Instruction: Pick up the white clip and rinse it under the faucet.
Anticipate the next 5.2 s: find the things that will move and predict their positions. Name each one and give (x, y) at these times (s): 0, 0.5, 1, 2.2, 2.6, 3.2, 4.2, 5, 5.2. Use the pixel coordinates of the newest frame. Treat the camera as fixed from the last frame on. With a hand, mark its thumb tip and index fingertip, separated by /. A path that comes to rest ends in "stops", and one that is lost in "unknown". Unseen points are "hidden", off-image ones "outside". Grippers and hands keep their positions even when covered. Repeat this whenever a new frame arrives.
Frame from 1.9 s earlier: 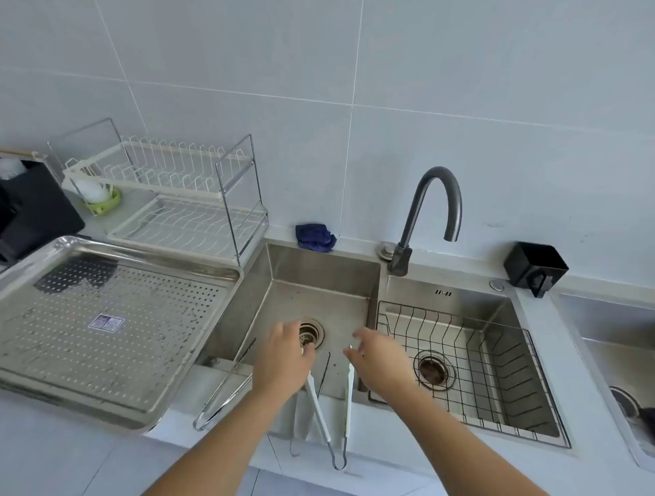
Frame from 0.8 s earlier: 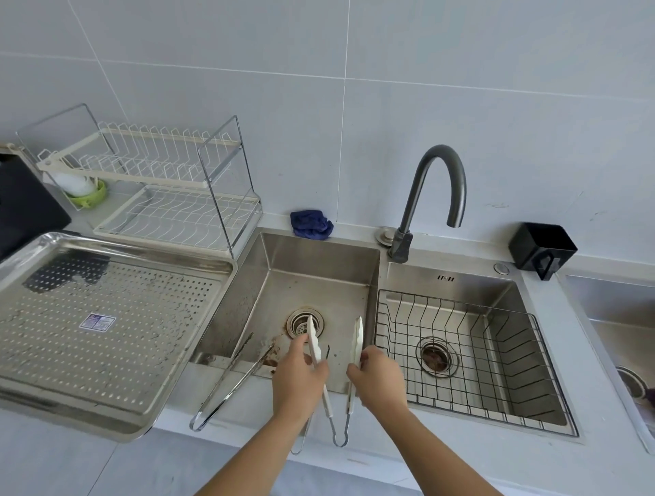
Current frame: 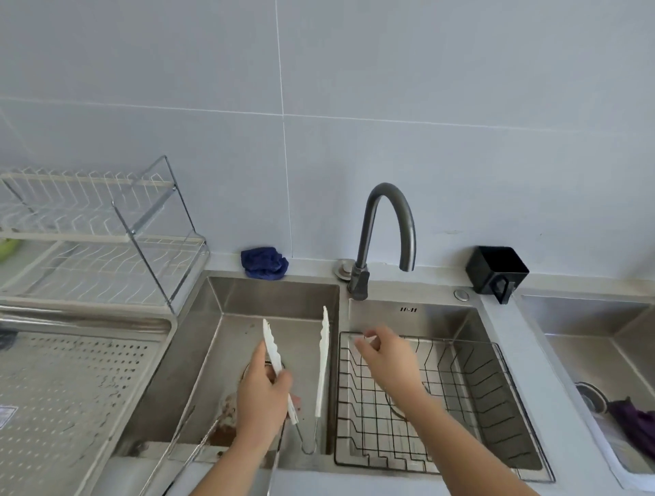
white plastic tongs: (302, 376) (310, 362) (309, 343) (309, 344) (306, 346) (314, 343) (368, 351) (364, 344) (366, 339)
left hand: (285, 371)/(279, 341) (283, 360)/(282, 326) (297, 337)/(308, 320) (297, 337)/(306, 319) (295, 338)/(300, 316) (303, 337)/(313, 314) (369, 352)/(383, 340) (370, 375)/(366, 352) (371, 375)/(373, 347)
right hand: (356, 335)/(363, 337) (361, 267)/(362, 279) (362, 273)/(356, 282) (363, 281)/(357, 284) (364, 279)/(357, 283) (364, 279)/(359, 285) (372, 307)/(365, 312) (377, 327)/(374, 315) (382, 309)/(378, 316)

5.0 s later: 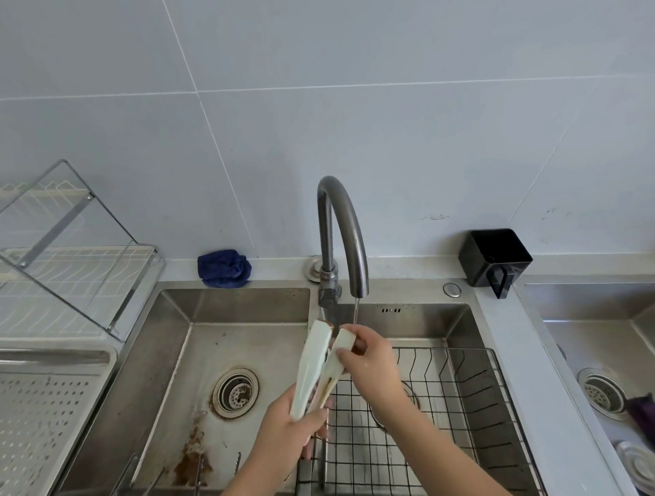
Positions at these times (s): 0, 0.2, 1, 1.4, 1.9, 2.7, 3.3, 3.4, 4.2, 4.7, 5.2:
white plastic tongs: (318, 380) (320, 375) (331, 336) (330, 334) (319, 355) (320, 363) (313, 357) (307, 357) (321, 358) (308, 359) (300, 356)
left hand: (329, 416)/(327, 384) (325, 423)/(332, 381) (331, 359)/(336, 351) (322, 358)/(332, 357) (310, 374)/(318, 389) (319, 388)/(322, 395) (313, 381)/(323, 387) (310, 377)/(322, 385) (321, 374)/(326, 380) (289, 379)/(287, 403) (275, 374)/(269, 388)
right hand: (342, 349)/(336, 337) (348, 326)/(342, 335) (333, 356)/(358, 311) (331, 356)/(345, 326) (358, 332)/(347, 332) (375, 303)/(351, 330) (350, 309)/(323, 335) (344, 311)/(323, 326) (357, 307)/(357, 329) (339, 329)/(332, 332) (349, 324)/(345, 349)

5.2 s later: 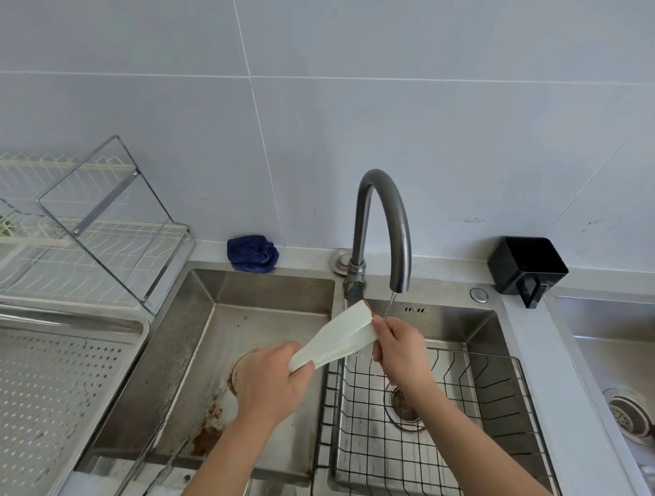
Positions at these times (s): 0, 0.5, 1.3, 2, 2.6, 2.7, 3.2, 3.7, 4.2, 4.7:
white plastic tongs: (327, 345) (330, 337) (352, 332) (354, 338) (355, 342) (349, 341) (348, 350) (357, 334) (365, 349) (354, 370)
left hand: (304, 360)/(298, 372) (315, 345)/(318, 356) (339, 325)/(356, 340) (347, 339)/(355, 359) (348, 339)/(356, 356) (342, 342)/(349, 356) (336, 343)/(349, 353) (348, 327)/(363, 343) (358, 348)/(371, 349) (349, 371)/(364, 371)
right hand: (377, 318)/(372, 342) (367, 323)/(363, 325) (353, 340)/(359, 332) (390, 307)/(385, 310) (392, 291)/(378, 307) (383, 298)/(382, 303) (374, 314)/(371, 313) (383, 304)/(360, 329) (393, 322)/(377, 316) (357, 312)/(353, 306)

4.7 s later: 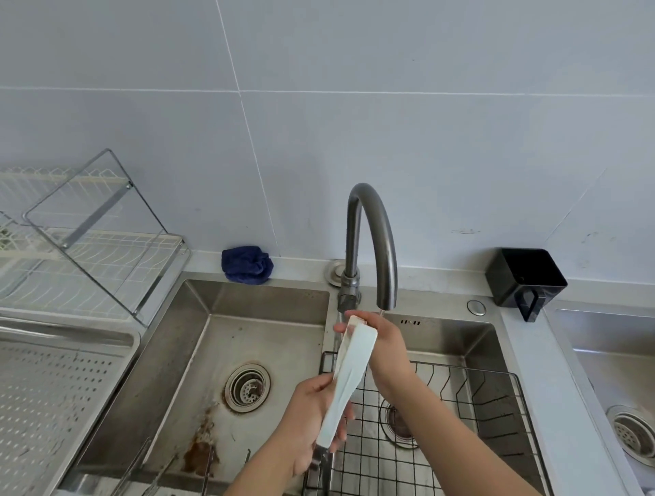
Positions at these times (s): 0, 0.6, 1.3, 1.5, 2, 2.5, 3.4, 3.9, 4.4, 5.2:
white plastic tongs: (344, 387) (347, 392) (338, 388) (340, 379) (336, 355) (334, 359) (330, 346) (349, 348) (345, 350) (346, 362)
left hand: (340, 387)/(355, 388) (338, 386)/(351, 397) (354, 393)/(369, 397) (335, 367)/(365, 383) (353, 386)/(358, 360) (340, 396)/(347, 375) (339, 377)/(351, 350) (357, 382)/(367, 345) (359, 356)/(371, 347) (351, 391)/(355, 390)
right hand: (348, 327)/(344, 320) (356, 326)/(352, 342) (355, 336)/(349, 329) (365, 323)/(355, 331) (357, 331)/(354, 339) (351, 345)/(354, 323) (337, 369)/(337, 344) (360, 350)/(357, 334) (349, 356)/(351, 337) (363, 315)/(352, 309)

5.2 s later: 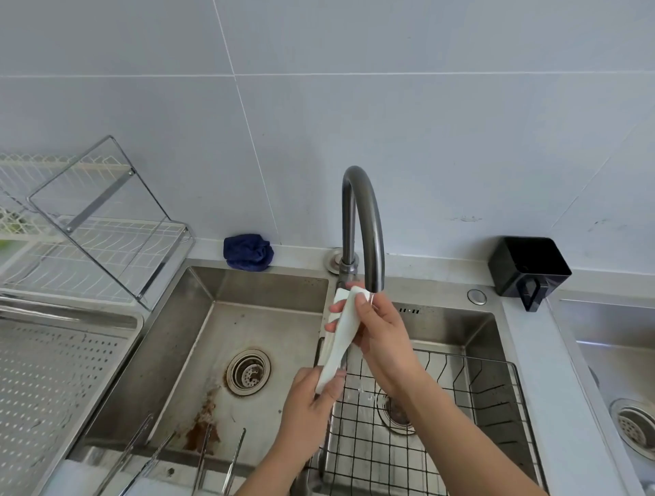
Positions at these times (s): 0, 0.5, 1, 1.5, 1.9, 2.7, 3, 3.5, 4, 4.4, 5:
white plastic tongs: (337, 346) (334, 353) (336, 346) (332, 341) (337, 339) (342, 335) (362, 328) (377, 323) (377, 313) (354, 327) (367, 352)
left hand: (342, 374)/(346, 373) (339, 390)/(340, 400) (342, 381)/(339, 394) (342, 369)/(298, 327) (346, 364)/(316, 327) (329, 335)/(359, 377) (343, 310)/(380, 348) (354, 304)/(377, 327) (370, 289)/(392, 324) (338, 308)/(379, 352) (347, 308)/(391, 350)
right hand: (354, 299)/(344, 293) (365, 295)/(350, 318) (358, 295)/(345, 309) (373, 287)/(357, 297) (357, 289)/(356, 293) (319, 330)/(319, 290) (377, 306)/(410, 280) (370, 294)/(374, 280) (363, 266)/(371, 271) (335, 277)/(339, 286) (348, 276)/(353, 269)

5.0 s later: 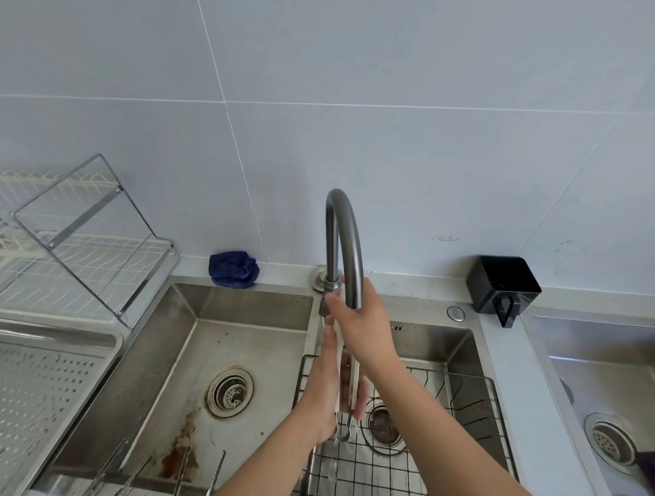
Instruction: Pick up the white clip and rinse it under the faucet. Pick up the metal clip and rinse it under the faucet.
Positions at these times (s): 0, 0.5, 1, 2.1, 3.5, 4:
white plastic tongs: (348, 368) (334, 347) (320, 337) (381, 387) (430, 463) (430, 463)
metal tongs: (199, 481) (199, 481) (199, 481) (199, 481) (199, 481) outside
left hand: (329, 325)/(372, 367) (317, 312)/(364, 329) (293, 301)/(323, 311) (332, 451)/(329, 399) (322, 473)/(321, 433) outside
right hand: (330, 293)/(336, 286) (321, 329)/(340, 300) (331, 372)/(329, 317) (366, 405)/(381, 367) (381, 476)/(387, 449) (378, 476)/(387, 448)

